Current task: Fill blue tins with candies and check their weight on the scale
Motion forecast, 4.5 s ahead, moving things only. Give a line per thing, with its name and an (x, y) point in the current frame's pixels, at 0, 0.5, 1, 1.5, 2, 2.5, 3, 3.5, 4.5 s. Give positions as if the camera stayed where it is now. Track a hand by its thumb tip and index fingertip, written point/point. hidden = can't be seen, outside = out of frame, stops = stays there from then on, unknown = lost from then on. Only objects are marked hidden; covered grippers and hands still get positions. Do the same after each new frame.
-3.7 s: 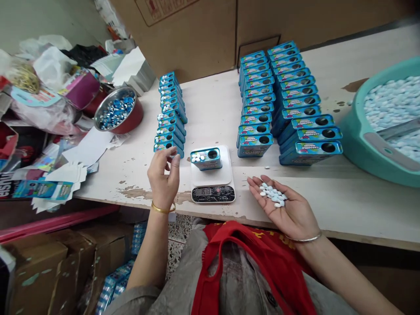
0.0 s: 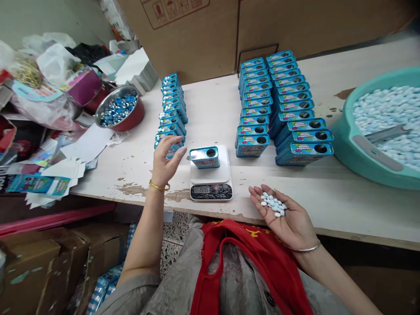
blue candy tin: (205, 157) (205, 157) (205, 157) (205, 150) (247, 150) (251, 154) stops
blue candy tin: (169, 147) (169, 147) (169, 147) (169, 147) (169, 147) (165, 142) (189, 149) (203, 157) (203, 157)
handful of white candies: (274, 204) (274, 204) (265, 198) (260, 200) (267, 198) (266, 201) (255, 197) (261, 198) (241, 188)
left hand: (186, 149)/(186, 140) (197, 150)/(197, 140) (231, 173)/(234, 158) (231, 165)/(228, 164) (246, 160)/(250, 144) (181, 148)/(177, 139) (192, 151)/(188, 152) (247, 192)/(249, 181) (217, 175)/(201, 153)
right hand: (273, 196)/(265, 186) (272, 195)/(265, 186) (265, 188)/(256, 180) (258, 188)/(248, 180) (264, 187)/(256, 180) (261, 192)/(253, 182) (250, 186)/(241, 179) (255, 185)/(249, 178) (239, 177)/(231, 171)

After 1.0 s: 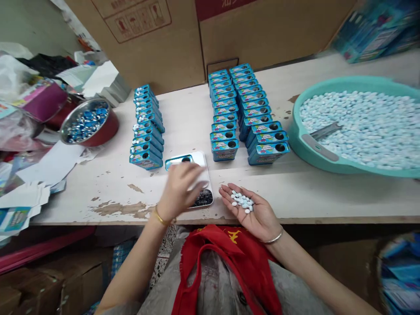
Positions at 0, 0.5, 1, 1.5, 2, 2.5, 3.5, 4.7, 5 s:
blue candy tin: (179, 163) (178, 163) (218, 159) (224, 161) stops
blue candy tin: (145, 160) (145, 160) (145, 160) (141, 157) (165, 162) (180, 169) (180, 169) (175, 173) (183, 173)
handful of white candies: (241, 201) (236, 204) (242, 202) (243, 204) (232, 202) (237, 202) (219, 195) (205, 183) (207, 180)
left hand: (206, 182)/(207, 168) (204, 175)/(203, 174) (219, 168)/(221, 153) (158, 161)/(153, 153) (167, 164)/(164, 165) (224, 198)/(224, 188) (193, 186)/(175, 167) (180, 186)/(188, 181) (181, 179)/(177, 167)
right hand: (241, 192)/(232, 185) (234, 192)/(224, 186) (239, 191)/(231, 185) (238, 196)/(230, 187) (227, 191)/(218, 186) (232, 190)/(225, 184) (216, 184)/(208, 179) (199, 171)/(194, 165) (205, 169)/(201, 164)

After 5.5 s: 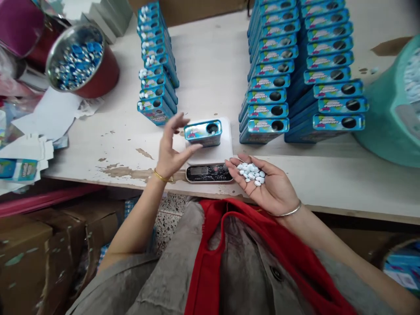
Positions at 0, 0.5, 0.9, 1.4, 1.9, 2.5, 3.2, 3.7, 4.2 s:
blue candy tin: (203, 133) (203, 133) (203, 133) (216, 145) (211, 145) (203, 133) stops
handful of white candies: (251, 173) (251, 179) (252, 178) (241, 165) (240, 162) (249, 170) (249, 171) (243, 170) (243, 167)
left hand: (199, 146)/(184, 118) (168, 143)/(165, 132) (188, 147)/(182, 126) (207, 150)/(217, 138) (204, 152)/(211, 137) (197, 145)/(187, 115) (173, 126)/(175, 121) (195, 143)/(195, 123) (234, 170)/(232, 165)
right hand: (251, 162)/(243, 156) (251, 166)/(242, 159) (252, 166)/(242, 159) (239, 148)/(233, 142) (239, 148)/(236, 143) (248, 159)/(240, 152) (249, 159)/(241, 152) (243, 158)/(233, 152) (241, 154)/(231, 148)

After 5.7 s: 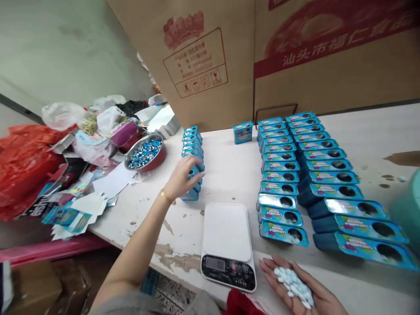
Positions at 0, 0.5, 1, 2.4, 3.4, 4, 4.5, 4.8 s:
blue candy tin: (192, 182) (209, 212) (228, 236) (228, 233) (228, 221) stops
handful of white candies: (294, 286) (287, 304) (297, 306) (255, 261) (280, 280) (286, 289) (277, 282) (269, 283)
left hand: (208, 174)/(207, 165) (212, 218)/(207, 214) (218, 224)/(214, 211) (230, 247)/(245, 248) (221, 234)/(214, 205) (200, 223)/(198, 212) (218, 241)/(222, 229) (250, 277)/(262, 267)
right hand: (280, 270)/(270, 259) (278, 280)/(265, 271) (291, 282)/(275, 270) (249, 237)/(242, 230) (277, 260)/(266, 249) (282, 270)/(271, 255) (272, 261)/(260, 249) (265, 257)/(253, 245)

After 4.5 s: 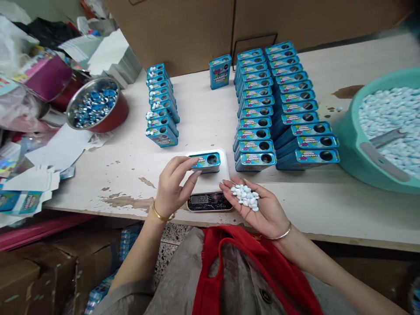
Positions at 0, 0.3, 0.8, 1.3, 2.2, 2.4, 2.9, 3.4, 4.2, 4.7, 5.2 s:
blue candy tin: (205, 163) (205, 163) (205, 163) (205, 163) (205, 163) (205, 163) (199, 102) (213, 71) (218, 75) stops
blue candy tin: (161, 136) (161, 136) (161, 136) (161, 136) (161, 136) (161, 136) (161, 136) (161, 136) (201, 160) (202, 167) (202, 167)
handful of white candies: (245, 196) (240, 197) (242, 196) (242, 189) (265, 202) (262, 203) (258, 195) (266, 190) (262, 211) (264, 212) (256, 208)
left hand: (197, 176)/(199, 161) (227, 196)/(237, 185) (231, 192)/(232, 191) (214, 163)/(219, 159) (185, 159)/(186, 154) (188, 160)/(189, 154) (200, 105)/(201, 92) (212, 78)/(213, 62) (205, 163)/(200, 162) (173, 159)/(169, 150) (192, 178)/(187, 156)
right hand: (242, 183)/(232, 178) (237, 182)/(227, 174) (237, 181)/(228, 171) (241, 176)/(229, 168) (262, 192)/(251, 180) (259, 191)/(249, 180) (251, 183)/(243, 177) (261, 183)/(254, 173) (257, 199)/(247, 190) (260, 200)/(248, 191) (253, 196)/(241, 187)

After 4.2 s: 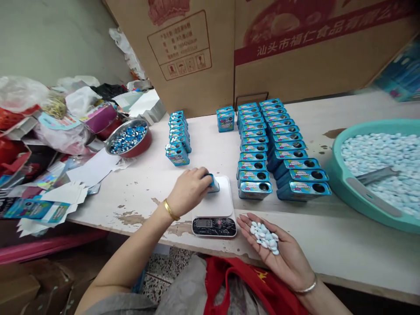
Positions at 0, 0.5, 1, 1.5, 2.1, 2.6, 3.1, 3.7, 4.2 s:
blue candy tin: (209, 184) (210, 190) (210, 190) (210, 190) (210, 189) (218, 131) (227, 125) stops
blue candy tin: (177, 157) (177, 157) (177, 157) (177, 157) (177, 157) (177, 157) (176, 147) (209, 182) (212, 191)
handful of white candies: (264, 237) (267, 239) (259, 234) (246, 224) (246, 226) (248, 218) (253, 224) (261, 232) (269, 237)
left hand: (212, 187)/(208, 186) (187, 181)/(184, 174) (201, 199)/(198, 180) (199, 193)/(198, 183) (216, 190)/(216, 182) (216, 134)/(216, 127) (199, 141)/(193, 135) (212, 183)/(208, 183) (192, 183)/(188, 178)
right hand: (259, 225)/(249, 215) (263, 227)/(251, 216) (256, 222)/(244, 212) (242, 212)/(232, 207) (241, 212)/(231, 207) (240, 203)/(233, 202) unknown

